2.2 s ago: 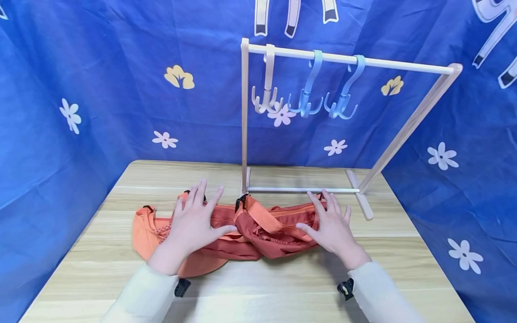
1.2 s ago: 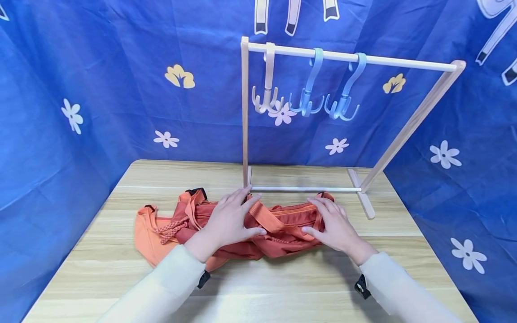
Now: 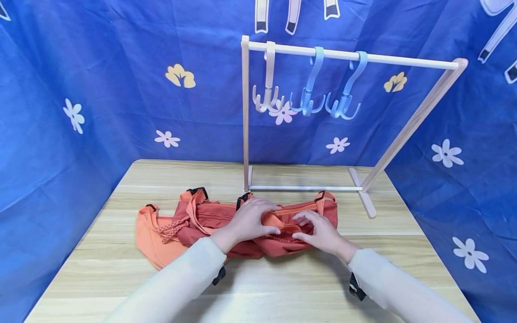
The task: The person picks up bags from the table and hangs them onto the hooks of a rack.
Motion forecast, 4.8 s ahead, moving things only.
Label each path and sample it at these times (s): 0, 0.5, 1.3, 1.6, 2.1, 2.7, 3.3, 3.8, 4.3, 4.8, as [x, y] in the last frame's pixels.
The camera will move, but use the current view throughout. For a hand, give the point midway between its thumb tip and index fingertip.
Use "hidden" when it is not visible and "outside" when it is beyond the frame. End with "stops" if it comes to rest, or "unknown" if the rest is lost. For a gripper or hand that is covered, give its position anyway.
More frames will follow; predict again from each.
dark red waist bag with orange strap: [288, 232] [287, 232] [287, 232] [288, 233] [287, 235] [289, 234] [296, 236] [306, 239] [323, 217] [334, 205]
left hand: [266, 220] [265, 228] [264, 227] [265, 224] [268, 213] [277, 191] [285, 171] [300, 160] [318, 148] [328, 129]
right hand: [279, 229] [281, 231] [286, 231] [288, 227] [292, 212] [302, 189] [312, 171] [325, 157] [341, 142] [354, 121]

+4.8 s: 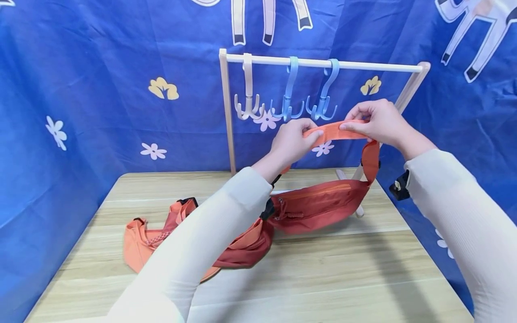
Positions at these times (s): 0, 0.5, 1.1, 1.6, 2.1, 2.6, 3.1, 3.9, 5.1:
dark red waist bag with orange strap: [317, 205] [322, 192] [319, 190] [313, 189] [314, 197] [318, 196] [320, 200] [313, 198] [313, 198]
left hand: [308, 133] [313, 115] [303, 98] [294, 99] [297, 111] [302, 117] [307, 123] [290, 142] [236, 187]
right hand: [331, 124] [335, 106] [327, 92] [316, 93] [316, 103] [318, 108] [322, 109] [327, 124] [269, 186]

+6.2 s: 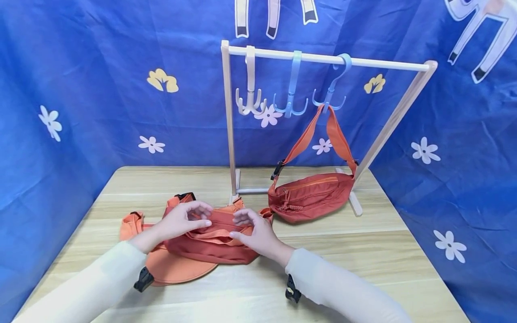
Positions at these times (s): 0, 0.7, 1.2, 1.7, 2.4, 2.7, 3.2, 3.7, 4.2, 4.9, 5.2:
dark red waist bag with orange strap: [219, 237] [219, 237] [216, 237] [216, 238] [213, 240] [212, 245] [212, 249] [214, 246] [217, 245] [234, 244] [246, 241]
left hand: [197, 218] [192, 234] [191, 231] [190, 231] [183, 235] [181, 233] [186, 224] [196, 203] [205, 187] [229, 165] [243, 157]
right hand: [218, 226] [209, 232] [209, 231] [208, 233] [203, 238] [201, 238] [206, 228] [216, 208] [226, 191] [251, 168] [265, 158]

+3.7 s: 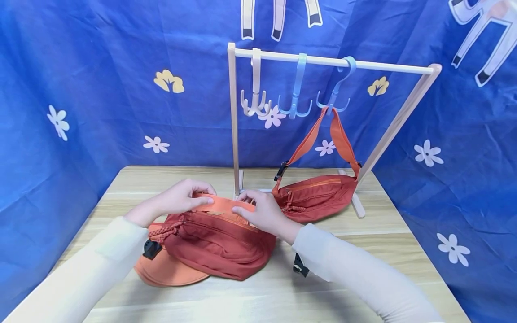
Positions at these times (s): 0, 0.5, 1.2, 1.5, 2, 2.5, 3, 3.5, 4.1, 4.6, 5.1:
dark red waist bag with orange strap: [218, 245] [222, 244] [238, 243] [250, 240] [283, 223] [295, 206] [296, 195] stops
left hand: [200, 203] [209, 187] [234, 165] [248, 158] [268, 140] [279, 118] [278, 98] [274, 90] [272, 94] stops
right hand: [220, 208] [231, 191] [255, 168] [269, 159] [290, 138] [299, 116] [299, 96] [293, 88] [291, 93] stops

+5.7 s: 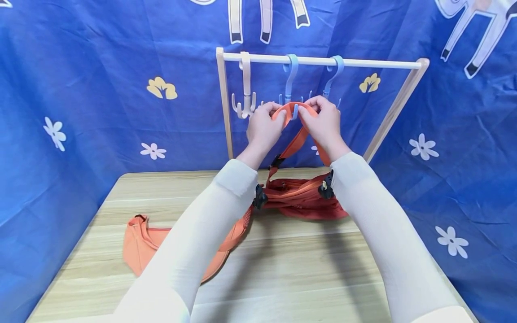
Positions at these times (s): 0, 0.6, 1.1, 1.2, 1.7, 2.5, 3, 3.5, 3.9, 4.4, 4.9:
orange crescent shoulder bag: [149, 249] [149, 249] [149, 249] [149, 249] [149, 249] [149, 249] [149, 249] [149, 249] [149, 249] [184, 254] [184, 257]
left hand: [272, 108] [271, 118] [252, 132] [247, 136] [218, 162] [179, 198] [173, 225] [175, 246] [177, 250] stops
right hand: [289, 105] [294, 113] [290, 122] [286, 126] [255, 155] [212, 209] [202, 233] [200, 243] [199, 245] [199, 247] [197, 248]

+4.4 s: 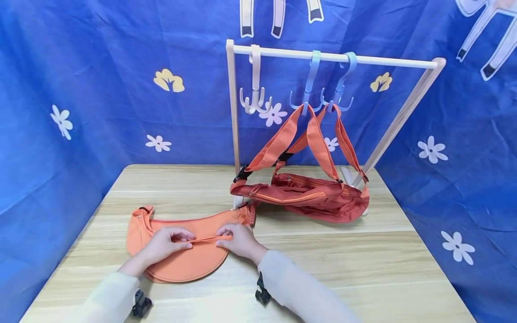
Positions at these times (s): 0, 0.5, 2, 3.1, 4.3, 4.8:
orange crescent shoulder bag: [187, 248] [187, 250] [176, 268] [179, 279] [226, 219] [233, 203]
left hand: [179, 242] [176, 244] [155, 241] [168, 193] [203, 130] [214, 101]
right hand: [201, 241] [199, 242] [176, 243] [186, 197] [222, 134] [233, 106]

